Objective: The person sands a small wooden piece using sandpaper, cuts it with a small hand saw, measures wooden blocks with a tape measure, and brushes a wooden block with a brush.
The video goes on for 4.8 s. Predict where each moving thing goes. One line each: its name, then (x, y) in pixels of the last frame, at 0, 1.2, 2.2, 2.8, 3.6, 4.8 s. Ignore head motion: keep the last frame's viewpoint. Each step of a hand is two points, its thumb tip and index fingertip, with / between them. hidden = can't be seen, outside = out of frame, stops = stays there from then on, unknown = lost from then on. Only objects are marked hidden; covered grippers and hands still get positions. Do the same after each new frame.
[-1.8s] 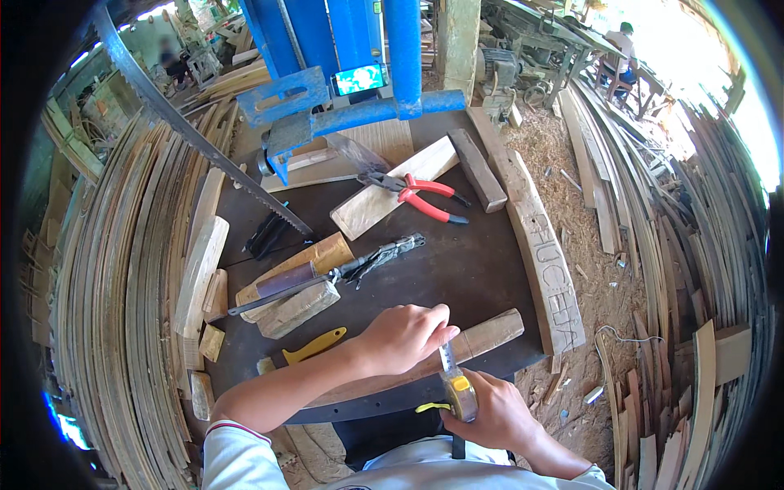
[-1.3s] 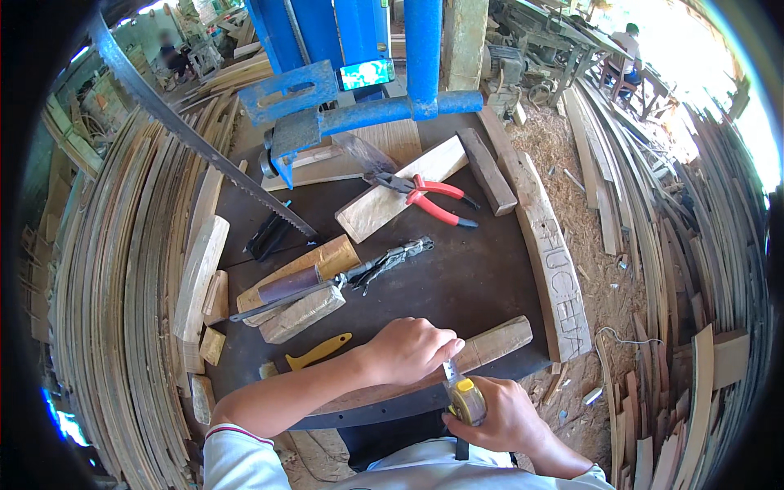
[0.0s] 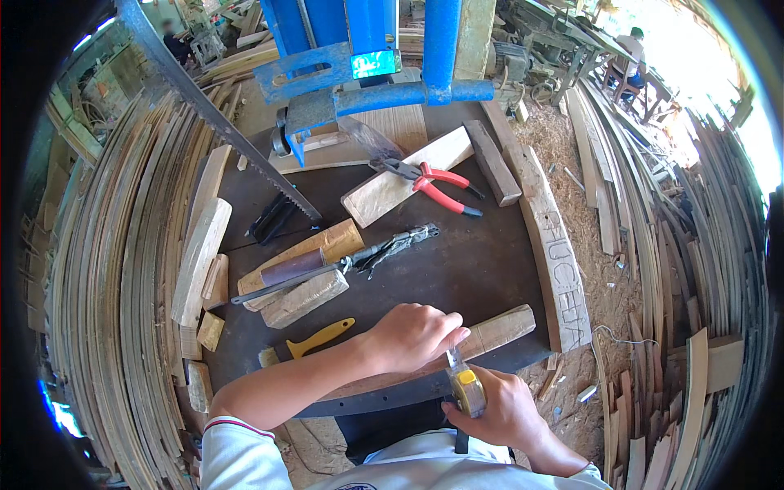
yellow tape measure: (467, 390) (467, 387) (456, 340) (455, 346) (457, 338) (458, 339)
long light-brown wooden block: (414, 365) (416, 363) (402, 323) stops
left hand: (465, 333)/(446, 335) (465, 330)/(444, 334) (442, 285)/(424, 294) stops
right hand: (448, 409)/(466, 387) (448, 405)/(464, 382) (442, 360)/(450, 323) (438, 364)/(449, 325) (437, 360)/(454, 337) (436, 360)/(453, 335)

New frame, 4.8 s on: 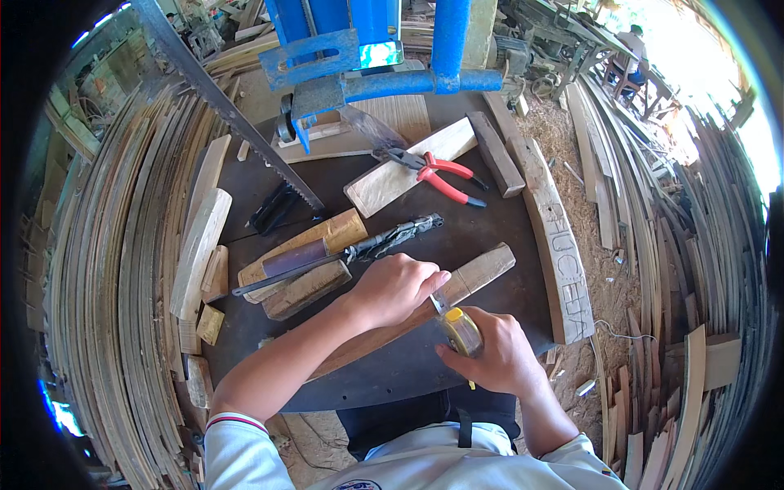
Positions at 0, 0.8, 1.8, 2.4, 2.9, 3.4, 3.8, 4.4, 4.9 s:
yellow tape measure: (462, 331) (461, 333) (463, 336) (483, 323) (476, 330) stops
long light-brown wooden block: (404, 317) (405, 318) (406, 318) (396, 321) (391, 321) (381, 328) (340, 349) (143, 235) (186, 197)
left hand: (446, 273)/(428, 285) (446, 273)/(427, 283) (449, 273)/(425, 285) (453, 282)/(426, 282) (409, 343)/(389, 305) (378, 355)/(352, 328) (293, 381)/(264, 363) (159, 245)/(133, 247) (189, 209)/(174, 210)
right hand: (441, 351)/(457, 327) (441, 354)/(452, 321) (442, 355)/(454, 316) (468, 337)/(473, 311) (463, 346)/(470, 308) (462, 344)/(468, 309) (465, 342)/(471, 311) (467, 334)/(473, 304) (463, 338)/(474, 303)

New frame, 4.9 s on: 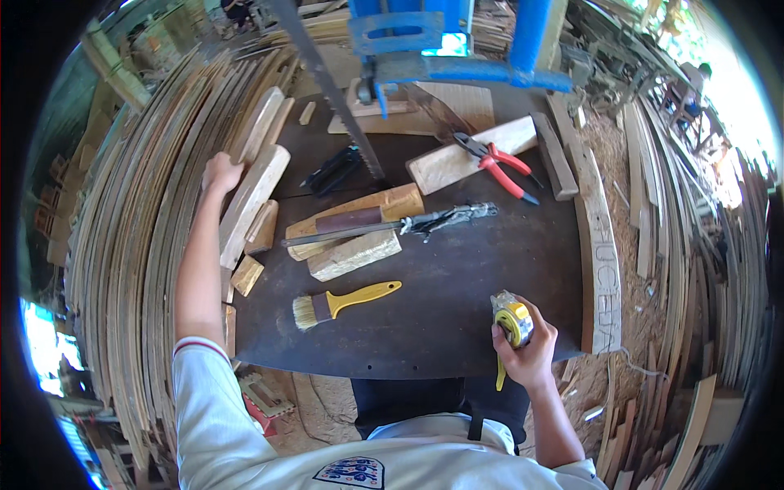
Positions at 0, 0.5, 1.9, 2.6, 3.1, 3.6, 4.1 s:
yellow tape measure: (512, 321) (514, 319) (517, 320) (634, 279) (600, 144) (560, 145) (557, 148)
reddish-brown wooden block with pale side: (473, 153) (473, 153) (484, 176) (461, 309) (478, 337) (469, 341) (469, 336)
left hand: (243, 164)/(227, 164) (355, 209)/(355, 191) (420, 218)/(401, 178) (396, 343)/(396, 312) (429, 377)/(417, 343) (427, 375)/(412, 341) (433, 371)/(413, 339)
right hand: (497, 328)/(514, 296) (489, 335)/(505, 299) (482, 337)/(501, 298) (621, 282)/(623, 258) (604, 136)/(589, 133) (549, 156)/(561, 129) (563, 144)/(568, 133)

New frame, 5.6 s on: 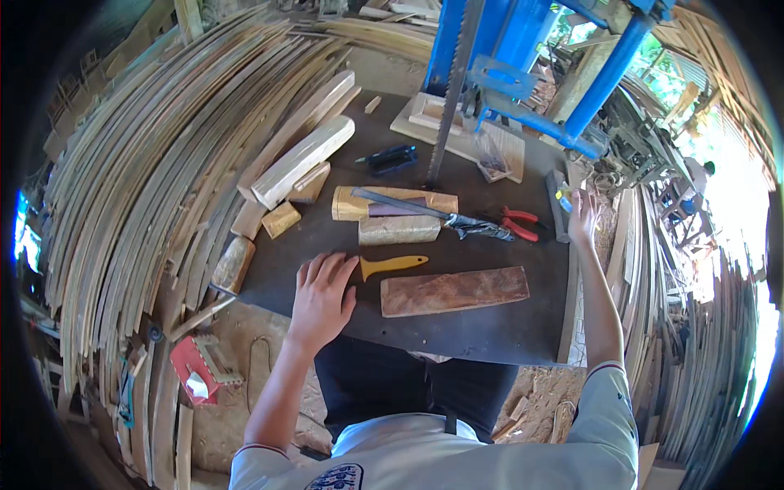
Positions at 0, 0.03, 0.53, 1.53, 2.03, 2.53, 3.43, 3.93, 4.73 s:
reddish-brown wooden block with pale side: (454, 292) (454, 292) (454, 292) (462, 294) (459, 294) (459, 293) (461, 293) (457, 290) (453, 274)
yellow-handled brush: (372, 266) (371, 265) (372, 268) (523, 258) (527, 255) (509, 267) (509, 275) (529, 261) (522, 260)
left hand: (350, 290)/(355, 257) (349, 289)/(354, 257) (351, 285)/(344, 279) (482, 293)/(482, 264) (471, 316)/(489, 259) (468, 314)/(489, 249) (464, 315)/(487, 260) (458, 310)/(487, 253) (462, 294)/(479, 244)
right hand: (576, 194)/(577, 190) (575, 193)/(577, 190) (576, 200)/(578, 194) (536, 241)/(526, 248) (530, 246)/(533, 245) (496, 273)/(501, 265) (499, 276)/(511, 269) (519, 254)/(530, 255) (512, 262)/(523, 260)

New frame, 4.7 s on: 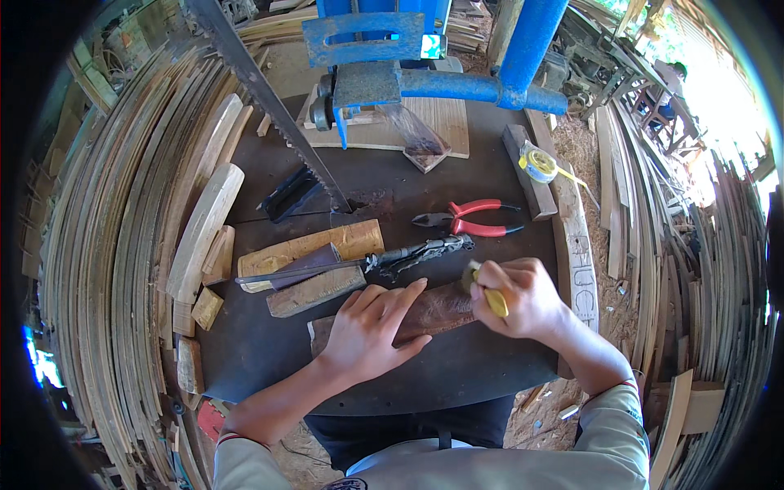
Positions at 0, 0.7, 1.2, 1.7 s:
yellow-handled brush: (485, 289) (477, 303) (487, 294) (498, 285)
right hand: (472, 292)/(487, 287) (463, 307)/(468, 305) (478, 289)/(486, 288) (482, 276)/(499, 277)

